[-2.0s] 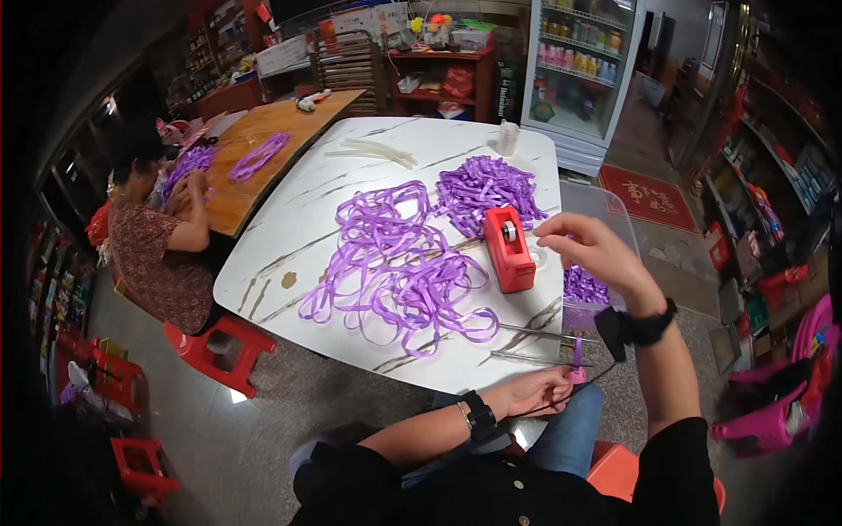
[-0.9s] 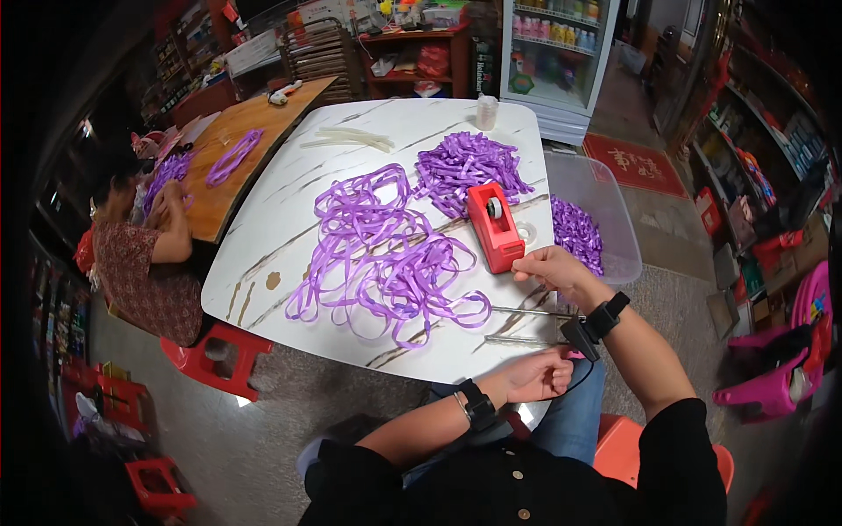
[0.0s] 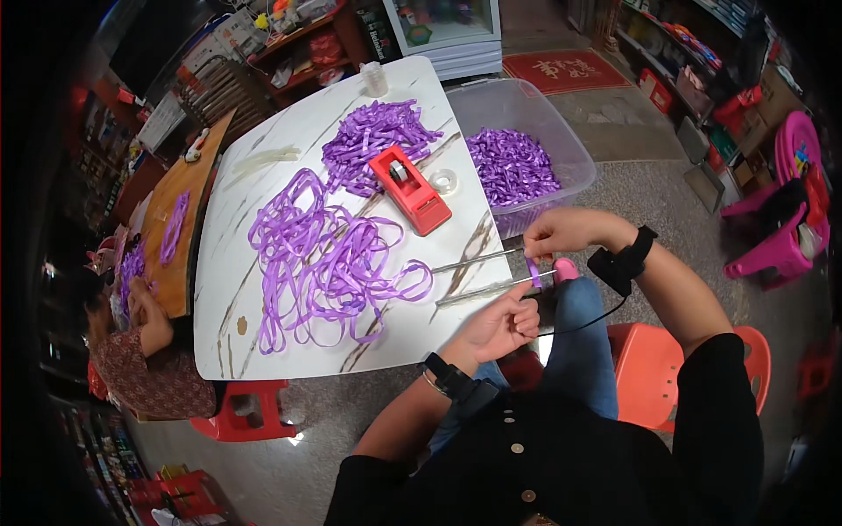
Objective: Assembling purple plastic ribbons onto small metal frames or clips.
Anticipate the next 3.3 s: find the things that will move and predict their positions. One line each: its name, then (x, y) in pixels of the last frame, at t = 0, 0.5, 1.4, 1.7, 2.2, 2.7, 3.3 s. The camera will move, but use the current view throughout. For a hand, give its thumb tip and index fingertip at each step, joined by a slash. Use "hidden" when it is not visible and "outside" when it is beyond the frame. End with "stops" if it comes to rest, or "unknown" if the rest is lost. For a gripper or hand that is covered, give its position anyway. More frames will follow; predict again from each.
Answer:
right hand: (529, 256)/(541, 262) (529, 265)/(537, 266) (533, 265)/(555, 248) (552, 250)/(552, 266) (514, 266)/(498, 266) (528, 262)/(530, 266) (535, 257)/(533, 266)

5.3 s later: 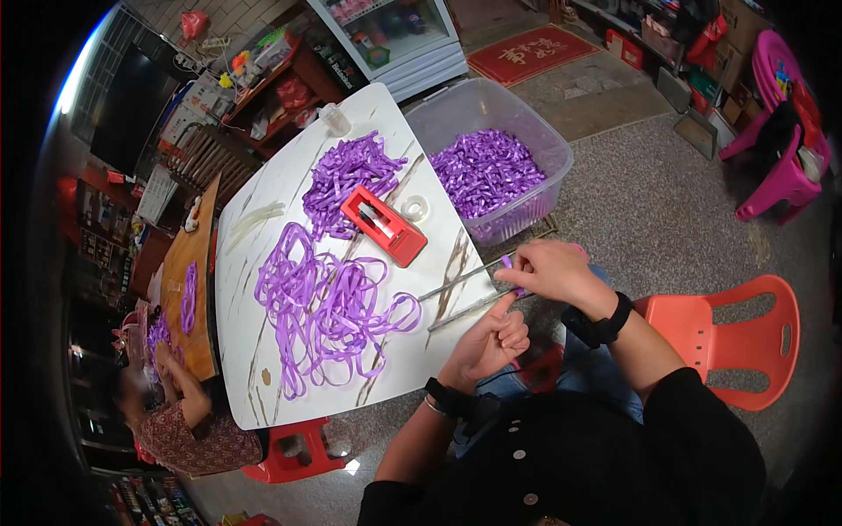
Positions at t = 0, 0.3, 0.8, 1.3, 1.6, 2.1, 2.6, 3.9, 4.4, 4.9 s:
small wound purple ribbon bundle: (509, 267) (514, 276) (514, 275) (513, 275) (514, 275) (516, 274) (587, 246) (487, 322) hidden hidden
left hand: (508, 323)/(523, 290) (509, 324)/(523, 290) (510, 322)/(525, 289) (509, 322)/(525, 288) (509, 321)/(526, 289) (504, 313)/(529, 294) (512, 306)/(538, 297) (467, 331)/(466, 316) (306, 202)/(305, 193) (259, 258)/(121, 167)
right hand: (509, 273)/(528, 271) (519, 266)/(528, 267) (518, 268)/(523, 275) (513, 275)/(507, 280) (506, 275)/(497, 280) (515, 262)/(504, 270) (584, 234)/(569, 239) (498, 330)/(488, 320) (452, 356)/(442, 343) (456, 350)/(451, 343)

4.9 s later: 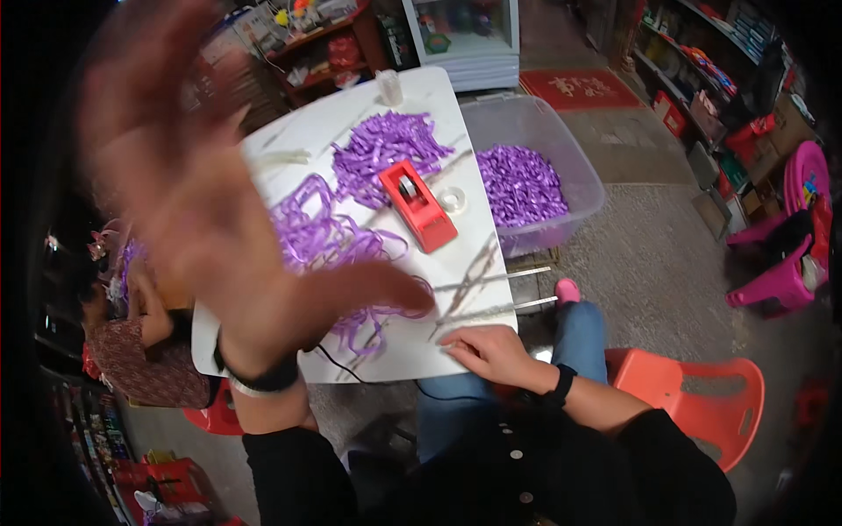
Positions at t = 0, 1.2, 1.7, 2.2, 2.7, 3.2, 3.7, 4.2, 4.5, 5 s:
long purple ribbon loop: hidden hidden (384, 301) (284, 200) (373, 273) (475, 329) (523, 291) (614, 317) (628, 322) (560, 340)
left hand: (377, 193)/outside (365, 258)/(371, 245) (379, 309)/(370, 306) (246, 175)/(259, 174) (354, 259)/(358, 252) (403, 303)/(408, 282) (364, 289)/(369, 284) (300, 271)/(304, 261) (346, 293)/(338, 260) (559, 334)/(578, 322)
right hand: (453, 350)/(448, 342) (456, 348)/(452, 342) (448, 354)/(445, 348) (451, 352)/(448, 346) (455, 346)/(447, 317) (527, 299)/(510, 320) (652, 287)/(621, 299) (699, 285)/(656, 272) (609, 318)/(610, 273) (599, 358)/(571, 299)

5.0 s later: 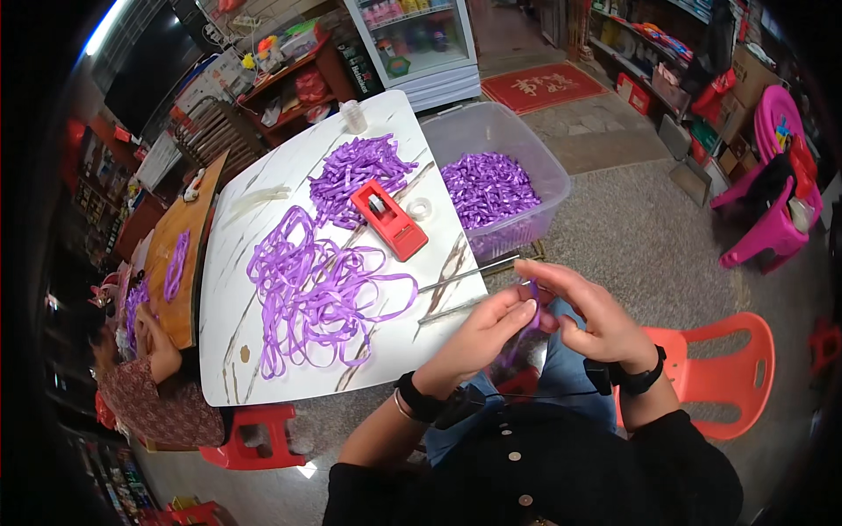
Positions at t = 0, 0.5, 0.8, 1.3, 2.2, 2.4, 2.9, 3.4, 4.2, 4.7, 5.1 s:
long purple ribbon loop: (531, 313) (535, 300) (526, 312) (531, 313) (546, 313) (557, 321) (562, 307) (538, 275) (496, 297) (517, 318) (517, 338)
left hand: (531, 308)/(550, 296) (533, 315)/(541, 300) (527, 313)/(539, 316) (515, 321)/(531, 325) (505, 341)/(515, 322) (517, 297)/(535, 295) (553, 308)/(568, 319) (535, 284)/(540, 283) (453, 257)/(459, 272) (438, 340)/(436, 349) (502, 343)/(499, 350)
right hand: (573, 324)/(530, 271) (574, 323)/(542, 260) (566, 307)/(540, 266) (546, 316)/(527, 306) (573, 278)/(577, 274) (568, 287)/(574, 285) (564, 281)/(572, 281) (556, 290)/(552, 276) (537, 374)/(533, 368) (586, 306)/(587, 299) (555, 328)/(547, 309)

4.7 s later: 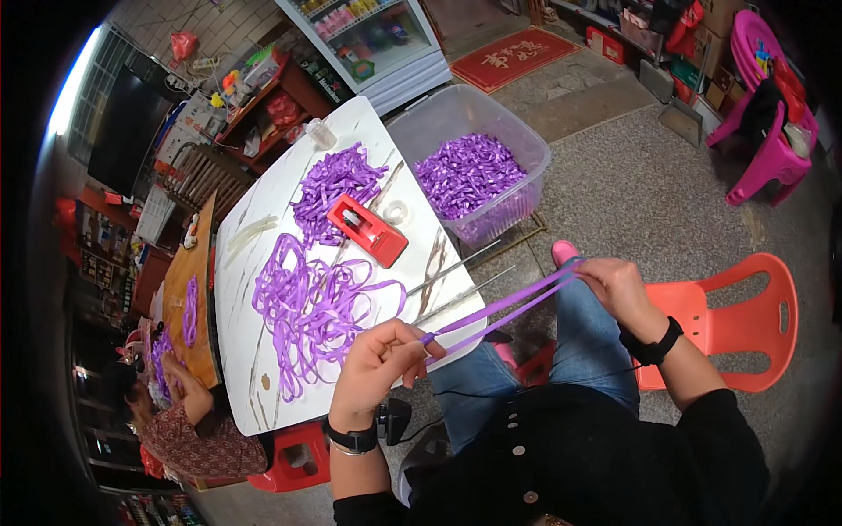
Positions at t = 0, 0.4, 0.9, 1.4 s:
long purple ribbon loop: (503, 308) (501, 330) (515, 330) (544, 262)
left hand: (418, 345)/(419, 354) (486, 338)/(485, 345) (505, 333)/(502, 338) (466, 250)/(469, 245)
right hand: (581, 280)/(581, 273) (542, 312)/(532, 294) (526, 331)/(525, 342) (533, 247)/(530, 256)

